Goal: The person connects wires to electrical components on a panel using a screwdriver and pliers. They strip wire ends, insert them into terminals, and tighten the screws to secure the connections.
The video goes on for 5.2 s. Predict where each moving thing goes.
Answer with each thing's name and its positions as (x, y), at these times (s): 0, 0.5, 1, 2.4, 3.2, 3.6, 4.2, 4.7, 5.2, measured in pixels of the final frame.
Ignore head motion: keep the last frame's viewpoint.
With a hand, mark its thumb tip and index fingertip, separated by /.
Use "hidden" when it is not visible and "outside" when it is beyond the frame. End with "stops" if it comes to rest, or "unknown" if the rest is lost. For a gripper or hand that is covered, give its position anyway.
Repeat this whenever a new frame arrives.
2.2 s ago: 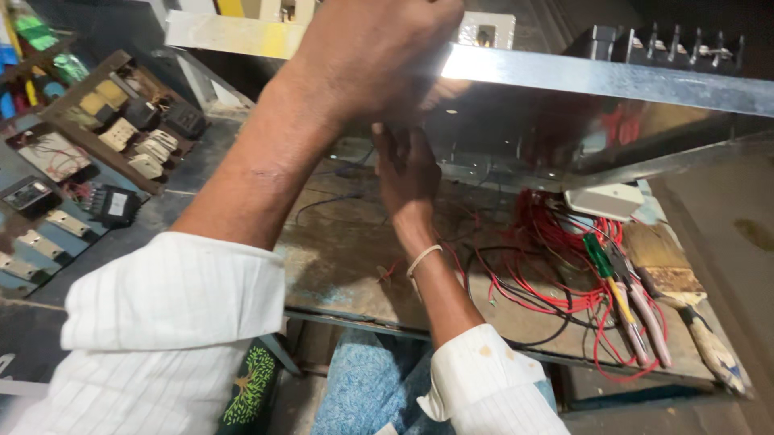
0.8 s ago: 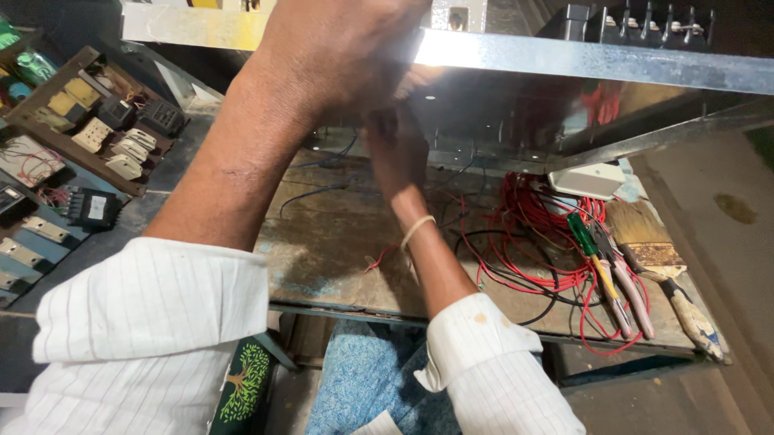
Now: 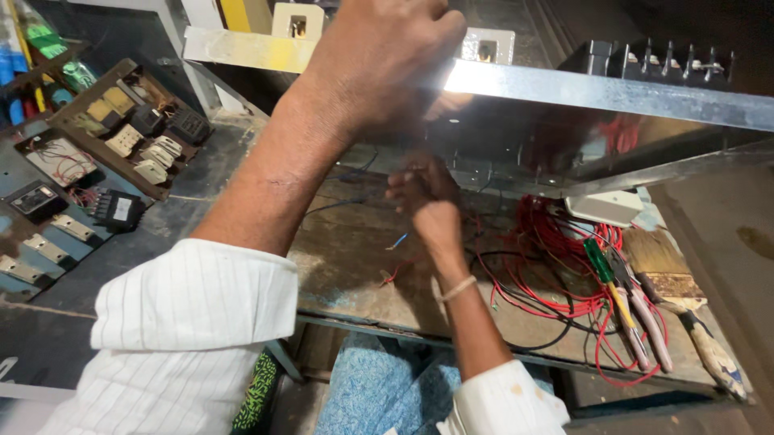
metal panel with mounted electrical components: (484, 130) (481, 134) (481, 135) (483, 137) (470, 175) (429, 235) (418, 226) stops
long blue wire: hidden hidden hidden hidden hidden (354, 173) (367, 211) (392, 198) (396, 191)
short blue wire: (400, 240) (462, 203) hidden hidden hidden hidden hidden (423, 246) (423, 246)
left hand: (448, 91)/(429, 47) (460, 102)/(429, 49) (459, 108)/(435, 50) (461, 109)/(424, 57) (428, 158)/(418, 147) (380, 317)/(416, 289) (391, 348)/(413, 327) (396, 358)/(406, 327) (384, 234)/(389, 232)
right hand: (409, 172)/(404, 162) (444, 169)/(442, 153) (443, 158)/(433, 162) (438, 181)/(440, 172) (441, 207)/(445, 191) outside/(477, 372) (392, 228)/(415, 211) (444, 192)/(445, 205) (427, 185)/(445, 203)

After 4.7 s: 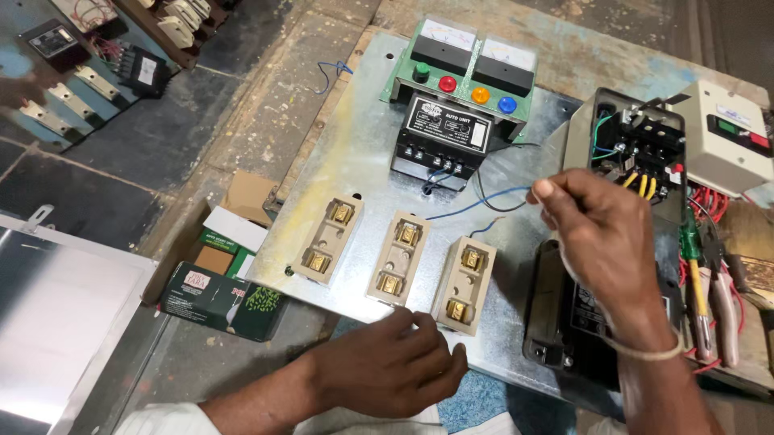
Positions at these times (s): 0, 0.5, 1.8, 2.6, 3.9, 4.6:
long blue wire: (478, 203) (489, 205) (503, 211) (506, 206) (510, 228) (490, 215)
left hand: (437, 374)/(455, 348) (449, 226)/(453, 219) (451, 244)/(457, 223) (467, 219)/(483, 210) (495, 235)/(501, 237) (509, 299)/(530, 225)
right hand: (538, 191)/(531, 203) (526, 191)/(540, 215) (586, 207)/(555, 233) (523, 206)/(528, 222) outside/(765, 294) (696, 285)/(704, 300)

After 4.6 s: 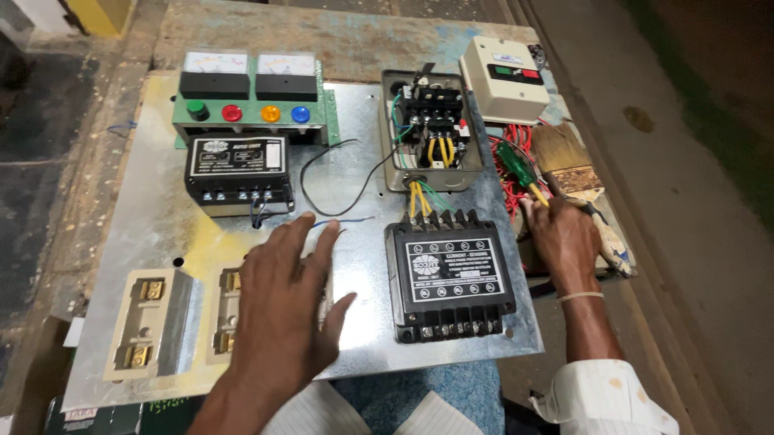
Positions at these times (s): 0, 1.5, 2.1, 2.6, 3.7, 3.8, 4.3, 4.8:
metal panel with mounted electrical components: (324, 217) (327, 222) (320, 214) (331, 209) (339, 199) (333, 201) (305, 214) (320, 222)
left hand: (351, 299)/(334, 225) (308, 376)/(340, 266) (296, 360)/(325, 255) (300, 345)/(313, 246) (320, 332)/(332, 206) (320, 337)/(337, 218) (299, 353)/(313, 251) (445, 364)/(470, 285)
right hand: (531, 206)/(543, 215) (405, 339)/(498, 278) (419, 313)/(544, 251) (425, 299)/(546, 226) (449, 270)/(581, 169) (438, 282)/(559, 196) (399, 317)/(489, 254) (568, 261)/(572, 251)

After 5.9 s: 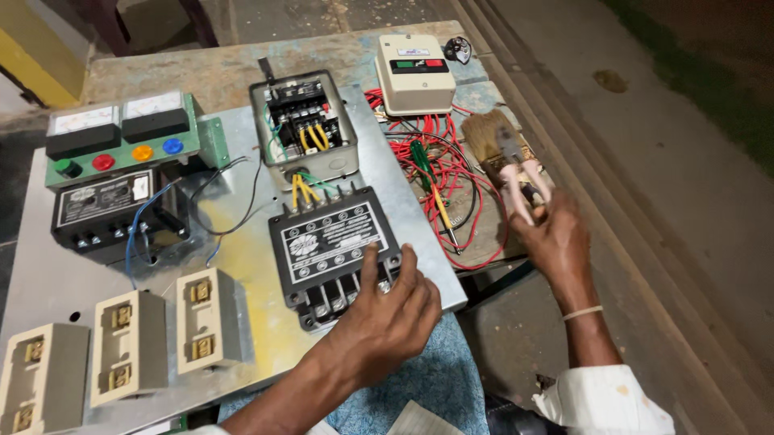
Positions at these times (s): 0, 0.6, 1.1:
left hand: (414, 316)/(421, 280) (397, 345)/(407, 310) (396, 338)/(411, 311)
right hand: (513, 219)/(538, 193) (469, 193)/(476, 174) (463, 160)/(458, 175)

